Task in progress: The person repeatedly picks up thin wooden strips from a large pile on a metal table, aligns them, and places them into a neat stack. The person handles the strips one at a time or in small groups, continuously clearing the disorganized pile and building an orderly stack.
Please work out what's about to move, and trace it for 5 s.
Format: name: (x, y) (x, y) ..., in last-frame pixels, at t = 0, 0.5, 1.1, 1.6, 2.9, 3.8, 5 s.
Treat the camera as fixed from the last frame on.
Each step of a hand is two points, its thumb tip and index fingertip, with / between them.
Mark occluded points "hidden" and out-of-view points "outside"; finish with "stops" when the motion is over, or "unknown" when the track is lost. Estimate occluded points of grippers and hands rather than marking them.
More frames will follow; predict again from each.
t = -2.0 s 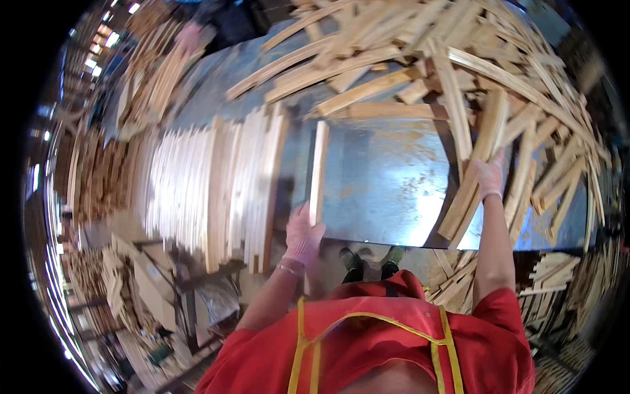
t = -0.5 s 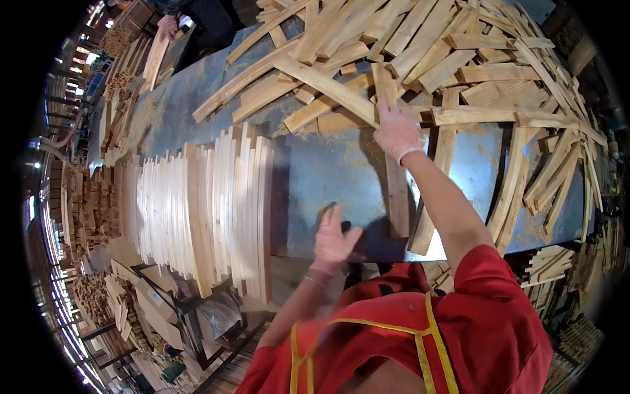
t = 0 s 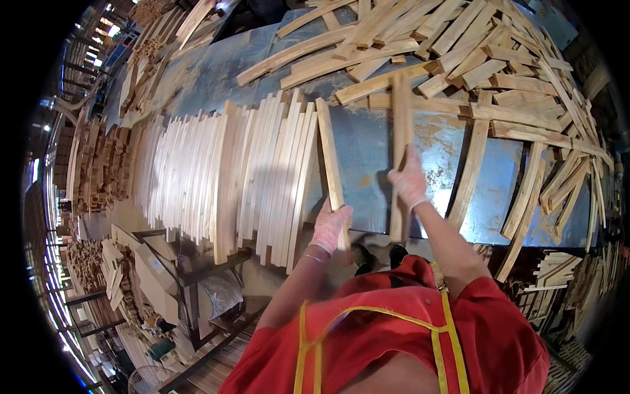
curved pale wooden strip: (332, 172) (309, 181) hidden hidden hidden hidden hidden
tan wooden strip: (402, 158) (315, 180) (316, 183) hidden hidden hidden hidden
yellowish wooden strip: (546, 136) (546, 136) (440, 158) (337, 138) hidden hidden hidden
tan wooden strip: (472, 163) (472, 163) (418, 179) (341, 181) hidden hidden hidden
curved wooden strip: (525, 190) (525, 190) (525, 190) (525, 190) (492, 179) (364, 183) (251, 176)
curved wooden strip: (523, 222) (523, 222) (523, 222) (523, 222) (523, 222) (421, 189) (329, 175)
pale wooden strip: hidden hidden hidden hidden (539, 185) (539, 185) (385, 173)
left hand: (350, 208)/(346, 202) (316, 226)/(301, 203) (382, 209)/(369, 181) (359, 218)/(338, 198) (462, 233)/(454, 202) (357, 239)/(357, 217) (259, 224)/(245, 206)
right hand: (391, 173)/(408, 148) (407, 154)/(417, 141) (409, 190)/(420, 167) (346, 178)/(345, 166) (482, 212)/(494, 193) (416, 195)/(421, 178) (384, 188)/(392, 183)

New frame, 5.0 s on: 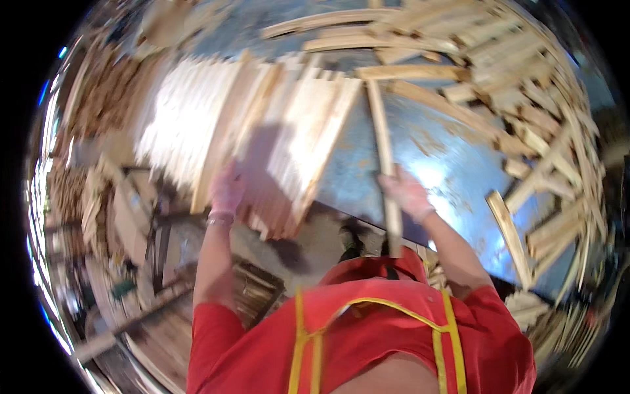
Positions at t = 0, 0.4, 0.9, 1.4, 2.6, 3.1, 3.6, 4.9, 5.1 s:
pale wooden strip: (385, 163) (343, 137) (343, 162) hidden hidden hidden hidden hidden hidden
knotty wooden strip: (510, 236) (510, 236) (483, 193) (439, 163) (346, 150) hidden hidden hidden hidden
curved pale wooden strip: hidden (539, 165) (539, 165) (500, 183) (355, 152) hidden hidden hidden hidden
tan wooden strip: hidden hidden hidden (566, 153) (436, 192) (354, 165) (338, 190) hidden hidden
tan wooden strip: hidden hidden hidden (547, 214) (547, 214) (479, 225) (411, 214) (411, 214) hidden
curved wooden strip: hidden hidden hidden hidden hidden (508, 152) (478, 162) (476, 214) (428, 188)
left hand: (244, 179)/(235, 158) (320, 214)/(316, 185) (428, 232)/(420, 201) (409, 212)/(409, 184) (341, 204)/(338, 182) (337, 202)/(331, 186) (385, 240)/(385, 216) (389, 226)/(386, 191) (434, 214)/(418, 193)
right hand: (381, 177)/(390, 174) (409, 177)/(412, 170) (492, 195)/(502, 184) (481, 199)/(497, 186) (463, 179)/(451, 168) (470, 199)/(487, 189) (457, 146)/(462, 128) (471, 204)/(484, 195) (431, 193)/(432, 174)

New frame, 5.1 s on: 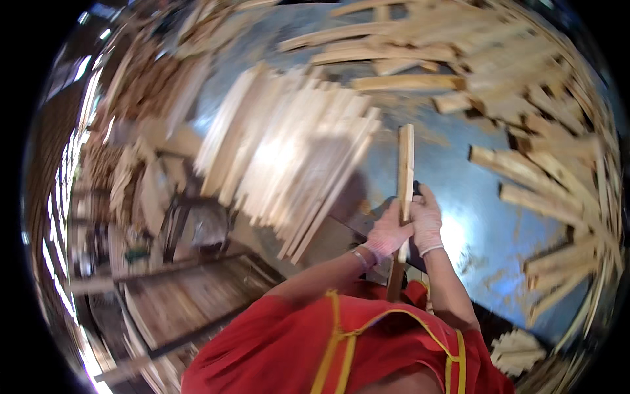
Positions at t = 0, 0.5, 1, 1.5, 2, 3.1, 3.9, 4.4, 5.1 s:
curved wooden strip: (405, 197) (262, 156) (236, 144) (260, 135) hidden hidden hidden hidden hidden
light wooden strip: (517, 169) (478, 197) (363, 185) (353, 178) (353, 178) hidden hidden hidden hidden
tan wooden strip: hidden hidden hidden (491, 208) (425, 194) hidden hidden hidden hidden
yellowish wooden strip: hidden hidden hidden (551, 206) (536, 201) (461, 138) stops
bundle of wooden strips: hidden hidden hidden hidden hidden (338, 185) (362, 182) (341, 75) (336, 183)
left hand: (411, 225)/(399, 204) (273, 162)/(264, 146) (242, 168)/(240, 162) (263, 166)/(251, 147) (391, 233)/(391, 200) (283, 225)/(291, 227) (343, 179)/(335, 165) (310, 141)/(297, 108) (293, 211)/(292, 211)
right hand: (412, 203)/(418, 185) (484, 207)/(483, 177) (360, 195)/(371, 198) (506, 195)/(514, 201) (533, 201)/(540, 183) (372, 172)/(386, 170) (390, 182)/(405, 183) (385, 147)/(404, 123) (384, 203)/(393, 182)

